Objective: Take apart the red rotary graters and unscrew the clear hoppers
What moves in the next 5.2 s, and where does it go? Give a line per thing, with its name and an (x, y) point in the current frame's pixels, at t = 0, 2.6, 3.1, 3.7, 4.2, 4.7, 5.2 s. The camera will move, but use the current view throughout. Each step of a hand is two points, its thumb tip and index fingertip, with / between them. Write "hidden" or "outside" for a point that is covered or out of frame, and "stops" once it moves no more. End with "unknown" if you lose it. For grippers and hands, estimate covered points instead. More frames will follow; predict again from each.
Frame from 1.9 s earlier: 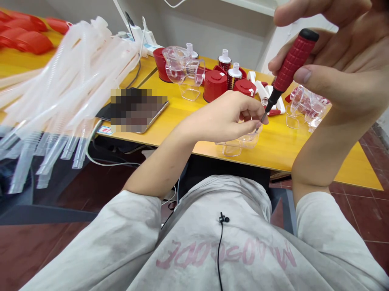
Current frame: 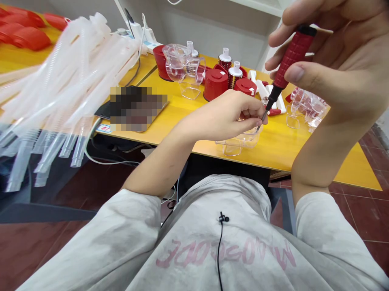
red and black screwdriver: (282, 78) hidden hidden (299, 64) (290, 82) (296, 95) (295, 89)
left hand: (253, 123)/(255, 128) (249, 102)/(243, 106) (230, 123)/(229, 122) (233, 126)/(223, 127) (240, 126)/(243, 84) (245, 143)/(253, 106) (249, 138)/(253, 108)

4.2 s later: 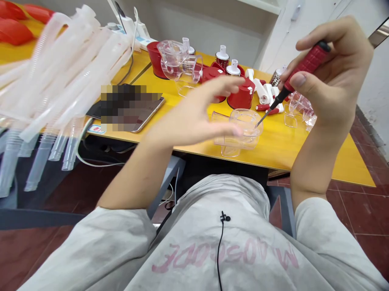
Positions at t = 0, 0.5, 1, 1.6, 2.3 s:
red and black screwdriver: (292, 83) (297, 96) (296, 90) (289, 93) (288, 95)
left hand: (241, 128)/(243, 84) (245, 144)/(253, 106) (250, 139)/(254, 109) (251, 141)/(252, 112) (250, 141)/(251, 113)
right hand: (291, 83)/(299, 47) (310, 79)/(316, 67) (316, 66)/(314, 55) (299, 62)/(302, 63) (295, 66)/(300, 66)

